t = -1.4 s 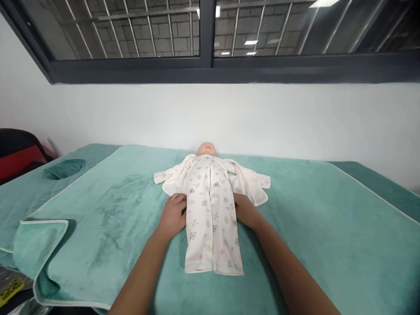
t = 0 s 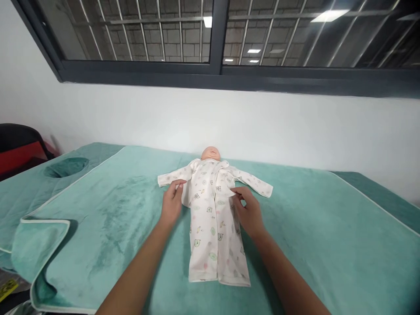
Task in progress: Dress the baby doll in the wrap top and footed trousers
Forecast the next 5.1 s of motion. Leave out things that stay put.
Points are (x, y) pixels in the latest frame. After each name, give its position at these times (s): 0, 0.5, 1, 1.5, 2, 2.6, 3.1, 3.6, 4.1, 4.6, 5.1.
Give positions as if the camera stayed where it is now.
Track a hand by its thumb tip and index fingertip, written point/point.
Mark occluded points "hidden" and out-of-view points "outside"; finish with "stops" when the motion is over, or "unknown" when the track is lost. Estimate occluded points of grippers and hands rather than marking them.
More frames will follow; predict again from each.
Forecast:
white printed baby top: (210, 179) (216, 184) (213, 185) stops
left hand: (181, 184)/(186, 183) (206, 184)/(209, 183) (209, 158)/(208, 155) (210, 159)/(213, 159) (210, 159)/(212, 161) (211, 160)/(212, 162) (211, 159)/(212, 161) (213, 158)/(212, 159) (212, 159)/(211, 157) (211, 159)/(214, 160) (212, 159)/(213, 162)
right hand: (236, 198)/(231, 193) (235, 179)/(232, 183) (221, 157)/(222, 156) (218, 155)/(219, 163) (217, 157)/(215, 161) (219, 159)/(217, 162) (216, 160)/(214, 161) (214, 162)/(212, 163) (214, 162)/(214, 158) (215, 162)/(214, 161) (221, 161)/(216, 163)

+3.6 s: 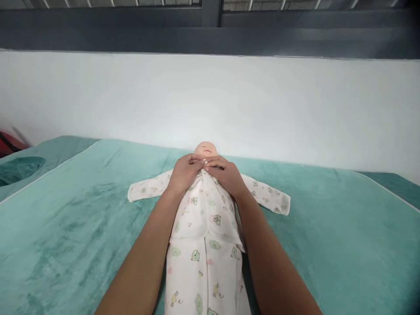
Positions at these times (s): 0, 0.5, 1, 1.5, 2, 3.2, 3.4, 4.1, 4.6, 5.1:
left hand: (206, 162)/(205, 161) (205, 163)/(204, 158) (203, 162)/(208, 163) (205, 162)/(207, 166) (205, 163)/(204, 167) (199, 163)/(206, 160) (198, 167)/(203, 166) (208, 176)/(210, 175) (209, 176)/(206, 176) (208, 171)/(206, 176)
right hand: (207, 167)/(204, 168) (207, 168)/(208, 160) (210, 166)/(209, 164) (218, 165)/(210, 168) (216, 166)/(208, 165) (216, 164)/(211, 159) (217, 164)/(216, 168) (216, 174)/(213, 177) stops

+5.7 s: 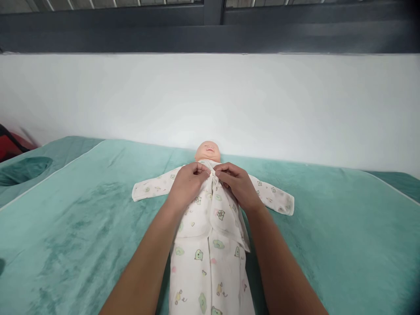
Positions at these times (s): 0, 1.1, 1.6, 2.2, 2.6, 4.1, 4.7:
left hand: (210, 173)/(210, 176) (212, 173)/(209, 170) (209, 180)/(207, 168) (209, 172)/(211, 175) (211, 168)/(206, 178) (205, 193)/(206, 195) (208, 201)/(205, 204)
right hand: (218, 173)/(215, 174) (213, 181)/(212, 174) (212, 182)/(212, 172) (217, 174)/(214, 174) (217, 174)/(216, 171) (214, 198)/(221, 208) (214, 192)/(220, 202)

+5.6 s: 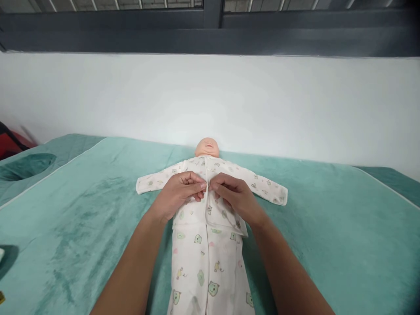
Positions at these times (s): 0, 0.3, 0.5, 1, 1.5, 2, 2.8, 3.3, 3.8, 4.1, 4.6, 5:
left hand: (208, 184)/(203, 188) (208, 185)/(205, 186) (209, 188)/(206, 181) (208, 193)/(205, 187) (203, 193)/(205, 182) (201, 194)/(206, 184) (204, 188)/(209, 183) (202, 189)/(209, 185) (202, 187)/(207, 184) (204, 185)/(205, 184) (200, 188)/(204, 186) (201, 188)/(206, 186)
right hand: (214, 186)/(212, 193) (209, 192)/(211, 186) (208, 193)/(212, 188) (206, 191)/(212, 189) (206, 193)/(211, 188) (208, 192)/(211, 185) (207, 188)/(212, 185) (212, 188)/(213, 184) stops

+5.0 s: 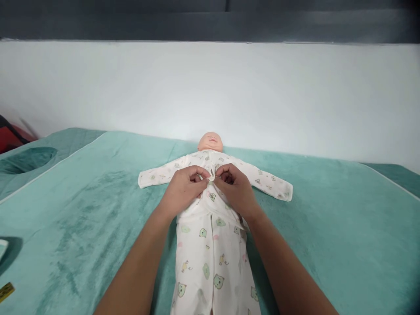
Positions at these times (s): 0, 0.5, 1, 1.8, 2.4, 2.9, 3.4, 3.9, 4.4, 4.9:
left hand: (206, 183)/(210, 180) (206, 182)/(212, 181) (208, 182)/(211, 182) (206, 183)/(209, 181) (210, 189)/(217, 178) (211, 175)/(211, 182) (213, 178)/(211, 185) (217, 184)/(209, 184) (209, 196)/(200, 193) (194, 177)/(193, 181)
right hand: (217, 180)/(217, 178) (218, 180)/(218, 178) (217, 178)/(215, 176) (214, 182)/(213, 178) (214, 183)/(216, 182) (216, 183)/(216, 181) (215, 180)/(216, 177) (216, 180)/(216, 174) (207, 214)/(211, 210) (216, 222)/(215, 231)

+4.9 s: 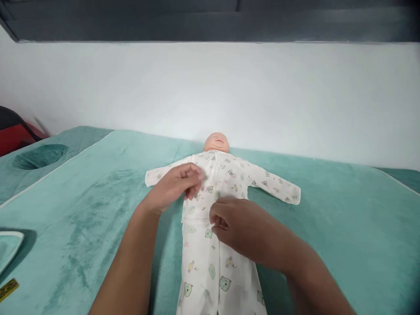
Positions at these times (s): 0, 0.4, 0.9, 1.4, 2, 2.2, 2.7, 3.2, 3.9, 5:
white printed baby top: (216, 186) (215, 189) (217, 188) (216, 187) (217, 186) (218, 185) (218, 185) (218, 186) (220, 189) (230, 211)
white printed baby trousers: (218, 267) (218, 267) (218, 267) (218, 267) (218, 267) (218, 267) (218, 267) (218, 267) (218, 267) (224, 312)
left hand: (201, 178)/(200, 182) (200, 171)/(192, 180) (192, 173)/(191, 174) (181, 174)/(180, 176) (154, 169)/(147, 170) (151, 171)/(146, 172) (149, 173)/(149, 169) (192, 168)/(190, 159) (187, 173)/(182, 163) outside
right hand: (223, 224)/(222, 232) (225, 175)/(226, 160) (234, 170)/(235, 158) (252, 180)/(252, 166) (285, 182)/(290, 185) (288, 178)/(289, 176) (291, 180)/(289, 173) (248, 185)/(246, 168) (260, 187)/(260, 172) outside

